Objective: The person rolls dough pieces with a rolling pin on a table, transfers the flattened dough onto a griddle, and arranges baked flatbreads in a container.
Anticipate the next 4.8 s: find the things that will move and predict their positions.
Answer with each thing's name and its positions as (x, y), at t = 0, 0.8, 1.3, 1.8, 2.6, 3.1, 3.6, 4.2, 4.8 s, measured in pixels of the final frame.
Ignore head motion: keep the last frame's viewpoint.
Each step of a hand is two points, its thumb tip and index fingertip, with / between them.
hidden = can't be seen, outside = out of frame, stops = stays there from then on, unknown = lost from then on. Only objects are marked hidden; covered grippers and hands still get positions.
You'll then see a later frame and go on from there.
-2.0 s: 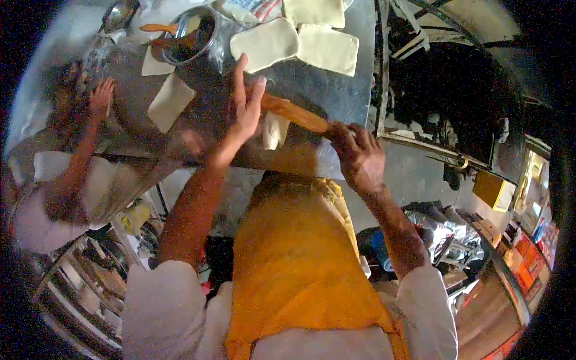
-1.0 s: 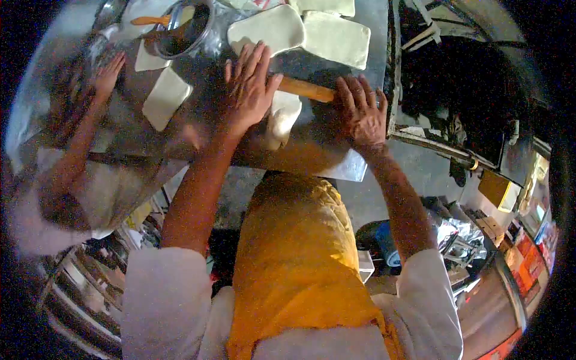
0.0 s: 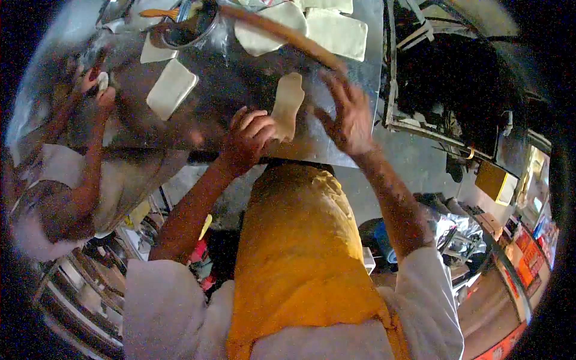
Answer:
wooden rolling pin: (286, 34) (295, 34) (295, 34) (295, 34) (295, 34) (306, 42) (331, 78) (346, 100) (295, 109)
flat white dough piece: (287, 106) (285, 104) (284, 111) (275, 114) (288, 119) (289, 120) (298, 119) (309, 117) (282, 115)
left hand: (270, 135)/(272, 127) (287, 86)/(284, 73) (277, 123)/(288, 116) (265, 132)/(273, 120) (279, 136)/(290, 120) (277, 115)/(253, 96) (323, 123)/(324, 83) (325, 116)/(314, 77) (280, 108)/(259, 71)
right hand: (315, 113)/(323, 83) (289, 119)/(317, 91) (298, 119)/(311, 109) (289, 122)/(290, 123) (304, 111)/(312, 114) (331, 97)/(340, 74) (364, 119)/(374, 96) (381, 130)/(386, 114) (321, 114)/(336, 78)

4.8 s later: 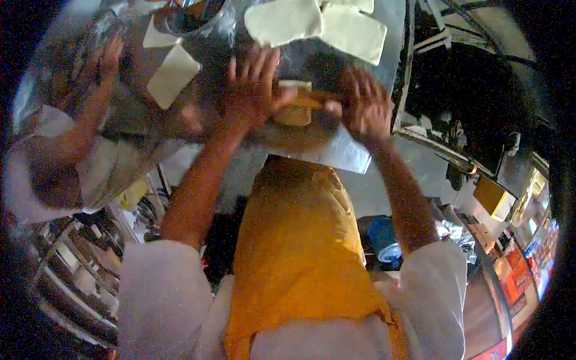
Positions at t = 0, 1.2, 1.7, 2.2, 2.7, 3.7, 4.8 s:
wooden rolling pin: (308, 98) (286, 148) (295, 171) (274, 113) (287, 131) (316, 144) (279, 114)
flat white dough piece: (294, 103) (281, 108) (275, 117) (288, 112) stops
left hand: (293, 95)/(275, 55) (280, 105)/(272, 82) (287, 158)/(286, 139) (254, 95)/(233, 60) (278, 134)/(255, 90) (307, 133)/(297, 102) (258, 88)/(240, 59)
right hand: (335, 106)/(354, 73) (327, 154)/(327, 138) (326, 179)/(327, 162) (307, 130)/(323, 97) (309, 154)/(333, 117) (350, 155)/(351, 137) (316, 128)/(316, 102)

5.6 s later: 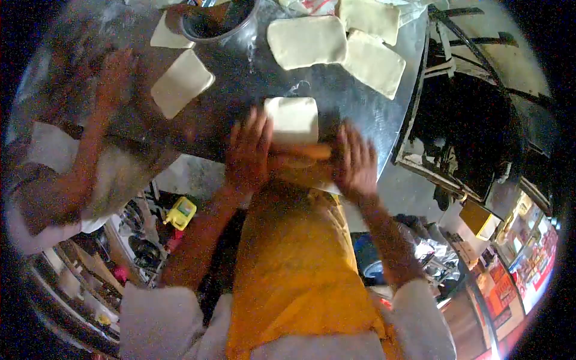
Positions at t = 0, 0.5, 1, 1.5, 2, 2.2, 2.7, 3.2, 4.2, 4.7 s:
wooden rolling pin: (301, 152) (305, 172) (351, 196) (394, 156) (335, 183) (344, 123) (334, 122) (315, 177) (424, 148) (424, 148)
flat white dough piece: (292, 124) (292, 124) (304, 133) (326, 148) (314, 136) (314, 136) (314, 136) (314, 136) (422, 236) (473, 233)
left hand: (284, 153)/(270, 118) (293, 191)/(273, 157) (294, 110)/(292, 100) (325, 153)/(317, 138) (298, 131)/(292, 104) (346, 79)/(339, 39) (345, 87)/(341, 43) (285, 176)/(276, 143) (433, 249)/(438, 240) (486, 230)/(484, 225)
right hand: (334, 160)/(342, 133) (340, 176)/(343, 159) (389, 201)/(393, 190) (394, 193)/(400, 188) (364, 202)/(372, 187) (365, 134)/(390, 110) (357, 135)/(381, 108) (345, 186)/(350, 170) (434, 260)/(431, 238) (480, 253)/(479, 246)

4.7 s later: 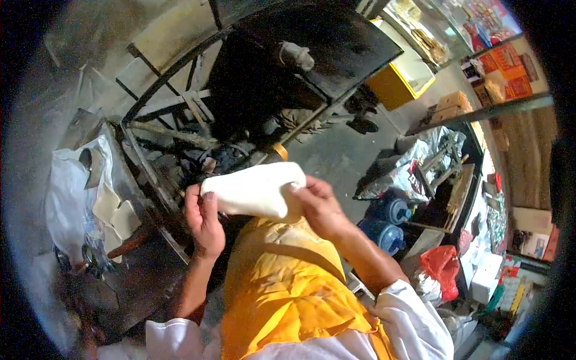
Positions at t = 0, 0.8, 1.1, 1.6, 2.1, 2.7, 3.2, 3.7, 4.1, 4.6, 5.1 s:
flat white dough piece: (254, 191) (289, 22) (294, 19) stops
flat white dough piece: (112, 238) (112, 238) (112, 238) (112, 238) (122, 236) (89, 212) (279, 112) (324, 22) (326, 18) stops
flat white dough piece: (125, 220) (125, 220) (125, 220) (125, 220) (125, 220) (125, 220) (125, 220) (132, 219) (136, 219) (142, 219) (137, 207)
left hand: (208, 193)/(211, 189) (270, 16)/(255, 14) (220, 96)/(216, 96) (112, 252)/(111, 253) (113, 248)/(108, 250) (79, 213)/(77, 212) (244, 99)/(246, 104) (306, 19)/(298, 16) (229, 112)/(226, 114) (122, 225)/(121, 227) (131, 207)/(128, 210)
right hand: (292, 185)/(281, 181) (313, 11)/(311, 14) (295, 37)/(293, 39) (245, 178)/(241, 173) (253, 203)/(249, 192) (207, 208)/(201, 193) (295, 95)/(291, 97) (350, 14)/(348, 15) (313, 34)/(314, 32) (275, 161)/(269, 153) (243, 185)/(236, 175)

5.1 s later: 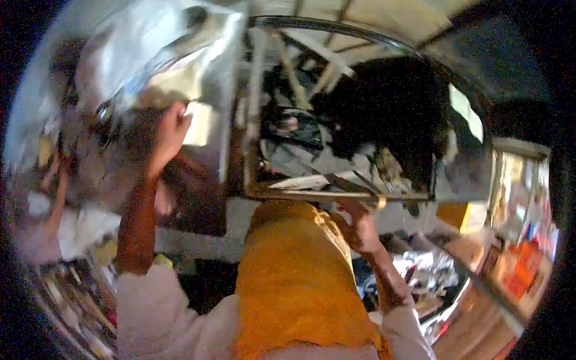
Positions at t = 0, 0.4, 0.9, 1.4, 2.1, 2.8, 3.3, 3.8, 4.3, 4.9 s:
flat white dough piece: (196, 123) (412, 178) (467, 131) (463, 129) stops
flat white dough piece: (178, 79) (178, 79) hidden hidden hidden hidden hidden (178, 81) (230, 70) (456, 177)
left hand: (189, 117)/(183, 117) (400, 161)/(401, 155) (465, 139)/(458, 127) (406, 167)/(400, 161) (387, 181)/(381, 174) (387, 186)/(383, 175) (349, 193)/(346, 179) (159, 89)/(155, 90) (228, 70)/(224, 66) (460, 154)/(454, 150)
right hand: (335, 219)/(336, 205) (415, 180)/(405, 177) (473, 140)/(475, 135) (467, 128)/(475, 121) (487, 119)/(486, 118) (468, 122)/(473, 115) (459, 130)/(462, 123) (401, 188)/(404, 175) (342, 172)/(347, 153) (463, 184)/(461, 183)

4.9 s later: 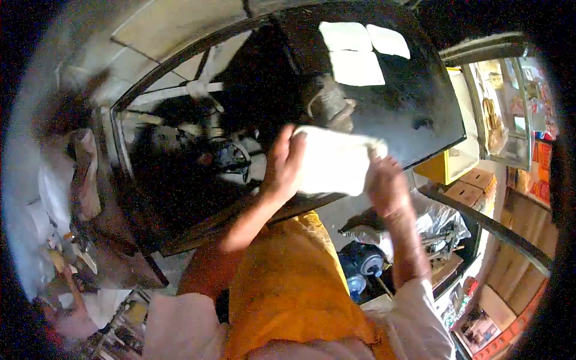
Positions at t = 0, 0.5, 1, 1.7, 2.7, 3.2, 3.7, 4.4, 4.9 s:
flat white dough piece: (337, 162) (405, 76) (400, 74) stops
flat white dough piece: hidden hidden hidden (86, 271) (135, 268) (364, 156) (373, 113) (371, 110) (370, 109)
left hand: (303, 135)/(303, 131) (329, 150)/(327, 142) (230, 208)/(230, 198) (97, 274)/(98, 274) (104, 266)/(103, 255) (324, 155)/(322, 134) (326, 170)/(331, 158) (357, 99)/(357, 88) (358, 91)/(360, 86)
right hand: (372, 157)/(371, 155) (401, 93)/(407, 78) (375, 82)/(389, 63) (186, 272)/(185, 263) (160, 256)/(162, 242) (400, 156)/(393, 146) (376, 134)/(376, 116) (390, 100)/(397, 84) (389, 109)/(395, 91)

